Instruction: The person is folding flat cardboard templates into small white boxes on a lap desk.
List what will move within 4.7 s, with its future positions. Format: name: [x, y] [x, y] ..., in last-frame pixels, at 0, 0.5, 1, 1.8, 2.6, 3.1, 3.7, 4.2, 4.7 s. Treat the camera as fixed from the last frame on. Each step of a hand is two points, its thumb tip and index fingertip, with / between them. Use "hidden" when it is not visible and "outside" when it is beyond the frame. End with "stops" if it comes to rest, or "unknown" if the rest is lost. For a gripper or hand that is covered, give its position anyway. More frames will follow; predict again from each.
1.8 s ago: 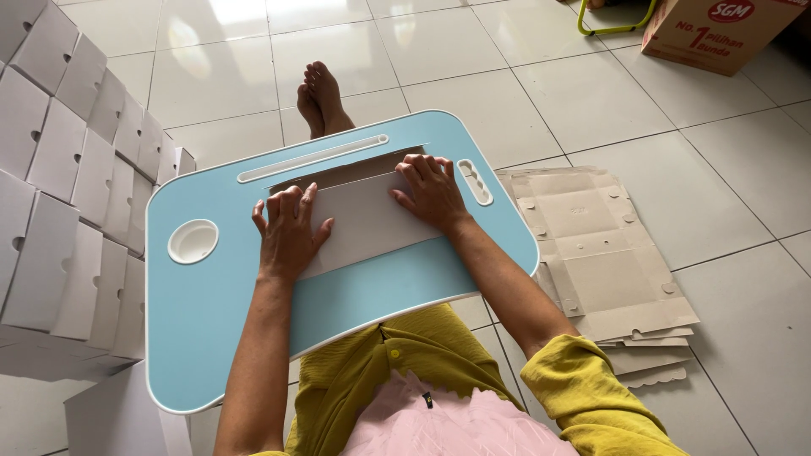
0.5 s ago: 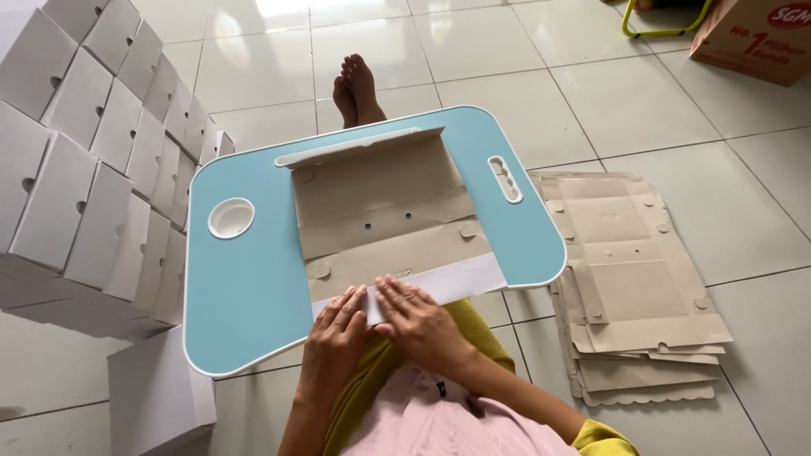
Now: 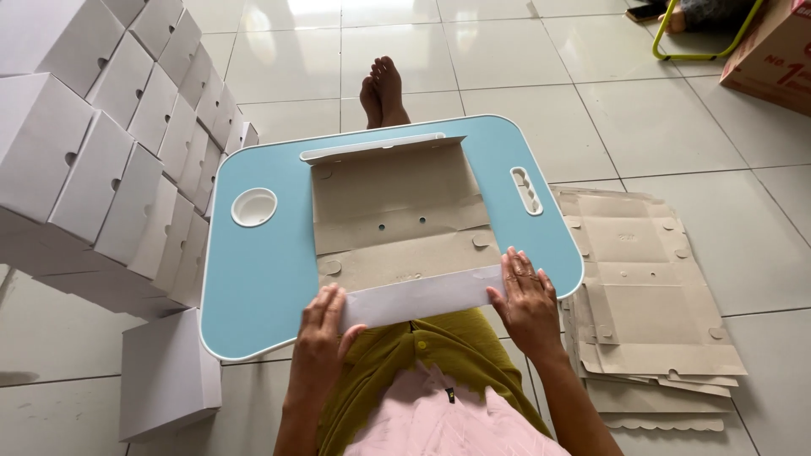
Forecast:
left hand: [365, 327]/[341, 290] [339, 326]/[329, 306] [334, 317]/[344, 322] [393, 330]/[407, 318] [400, 338]/[455, 301] [402, 342]/[457, 303] [297, 290]/[308, 244] [336, 252]/[333, 223] [346, 230]/[324, 202]
right hand: [491, 291]/[504, 257] [498, 292]/[506, 266] [517, 289]/[509, 292] [484, 314]/[468, 310] [509, 234]/[503, 209] [441, 214]/[447, 188] [423, 232]/[430, 203] stops

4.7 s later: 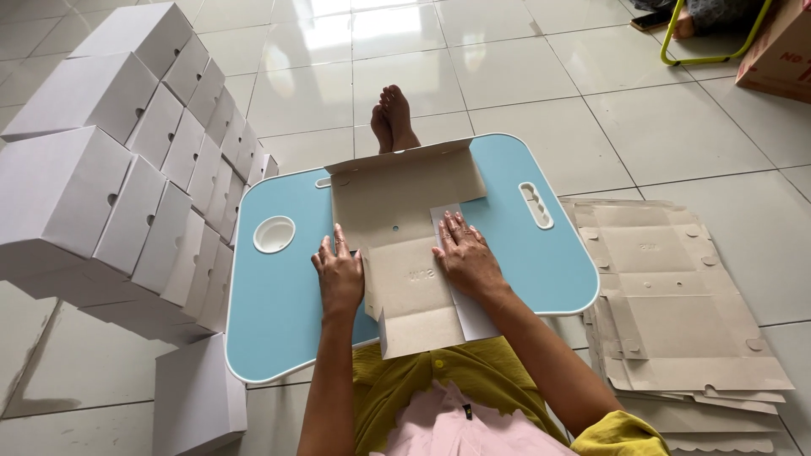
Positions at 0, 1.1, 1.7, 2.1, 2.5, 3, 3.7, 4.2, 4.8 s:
left hand: [362, 253]/[341, 227] [422, 264]/[406, 234] [426, 274]/[409, 243] [338, 204]/[340, 189] [338, 194]/[329, 170] [353, 191]/[360, 184] [352, 190]/[329, 146] [352, 197]/[364, 167] [401, 379]/[352, 319]
right hand: [433, 251]/[441, 225] [454, 217]/[448, 210] [442, 175]/[436, 167] [419, 196]/[416, 196] [419, 196]/[412, 184] [419, 191]/[416, 185] [417, 179]/[436, 126] [399, 175]/[412, 156] [491, 357]/[510, 285]

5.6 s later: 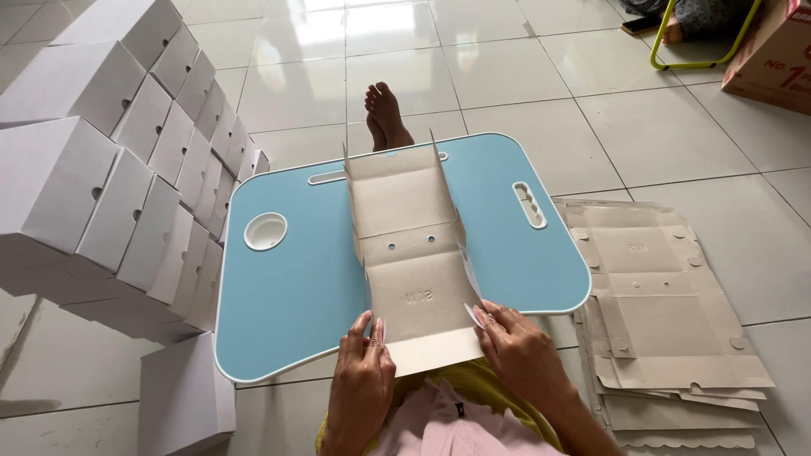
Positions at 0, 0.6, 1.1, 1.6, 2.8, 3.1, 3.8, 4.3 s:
white cardboard box template: [413, 256] [416, 260] [405, 256] [396, 251] [394, 250] [396, 249] [419, 244] [429, 245]
left hand: [384, 351]/[380, 320] [361, 333]/[355, 324] [469, 347]/[458, 332] [457, 333]/[451, 317] [452, 335]/[453, 318] [453, 333]/[459, 315] [351, 309]/[351, 284] [383, 322]/[379, 309]
right hand: [480, 330]/[476, 306] [479, 315]/[478, 299] [462, 313]/[461, 302] [467, 316]/[460, 298] [460, 311]/[462, 311] [461, 312]/[460, 317] [499, 294]/[495, 278] [390, 354]/[392, 322]

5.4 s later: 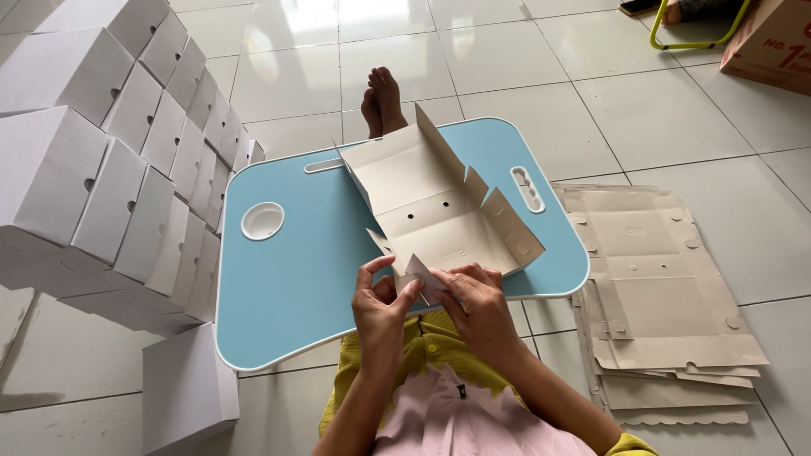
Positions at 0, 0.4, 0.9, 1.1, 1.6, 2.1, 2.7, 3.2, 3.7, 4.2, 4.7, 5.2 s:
white cardboard box template: [431, 218] [430, 215] [428, 217] [428, 218] [426, 217] [420, 221] [421, 222] [406, 217] [400, 216] [403, 211] [422, 215] [426, 210]
left hand: [419, 285]/[393, 257] [412, 285]/[391, 266] [403, 292]/[385, 275] [403, 294]/[384, 274] [392, 297]/[385, 300] [384, 295]/[382, 303] [443, 175]/[427, 189] [445, 196]/[447, 190] [435, 218]/[446, 208] [458, 225]/[463, 215] [336, 273]/[335, 259] [375, 264]/[365, 243]
right hand: [435, 292]/[429, 268] [423, 295]/[420, 275] [414, 302]/[408, 284] [412, 305]/[406, 286] [414, 309]/[401, 288] [398, 316]/[388, 297] [488, 204]/[491, 223] [476, 206]/[469, 220] [464, 201]/[460, 215] [460, 203]/[461, 205] [476, 201]/[477, 189] [391, 269]/[376, 239]

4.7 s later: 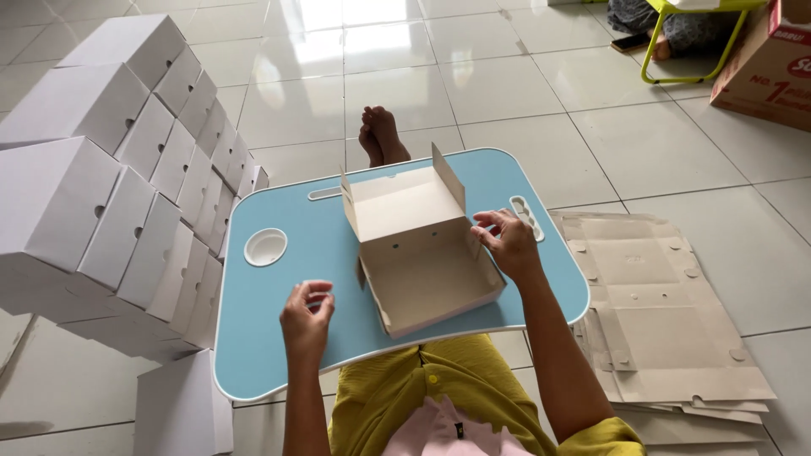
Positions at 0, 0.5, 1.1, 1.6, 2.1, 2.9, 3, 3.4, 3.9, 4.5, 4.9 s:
white cardboard box template: [417, 243] [421, 239] [409, 238] [412, 244] [419, 246] [425, 254] [425, 253] [423, 251] [430, 254] stops
left hand: [331, 300]/[330, 286] [370, 291]/[361, 270] [358, 281]/[353, 287] [368, 287]/[355, 305] [368, 298]/[358, 286] [368, 298]/[358, 273] [367, 297]/[362, 276] [363, 294]/[363, 278] [374, 295]/[362, 279] stops
right hand: [470, 230]/[471, 218] [386, 297]/[372, 267] [418, 319]/[389, 311] [399, 320]/[383, 312] [384, 332]/[373, 317] [366, 258]/[359, 258] [363, 255]/[360, 257] [371, 271]/[371, 266] [403, 306]/[390, 285] [407, 299]/[395, 287] [406, 299]/[392, 286]

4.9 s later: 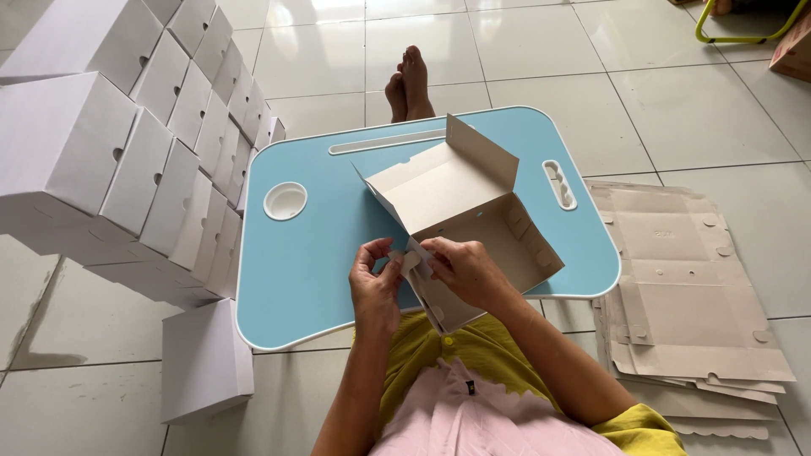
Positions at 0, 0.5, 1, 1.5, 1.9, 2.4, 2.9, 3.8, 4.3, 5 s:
white cardboard box template: [461, 218] [460, 222] [458, 223] [456, 223] [455, 221] [451, 217] [444, 223] [443, 219] [442, 205] [446, 230]
left hand: [401, 259]/[387, 241] [411, 264]/[394, 241] [406, 260]/[391, 241] [399, 256]/[383, 241] [399, 257]/[381, 242] [402, 250]/[387, 241] [378, 235]/[366, 222] [384, 199]/[381, 184] [380, 194]/[383, 179] [492, 252]/[467, 266]
right hand: [432, 263]/[418, 248] [423, 271]/[415, 256] [415, 278]/[411, 256] [409, 266]/[414, 273] [416, 254]/[409, 256] [407, 252]/[408, 263] [502, 167]/[487, 155] [492, 170]/[495, 150] [484, 179]/[515, 144] [479, 257]/[501, 235]

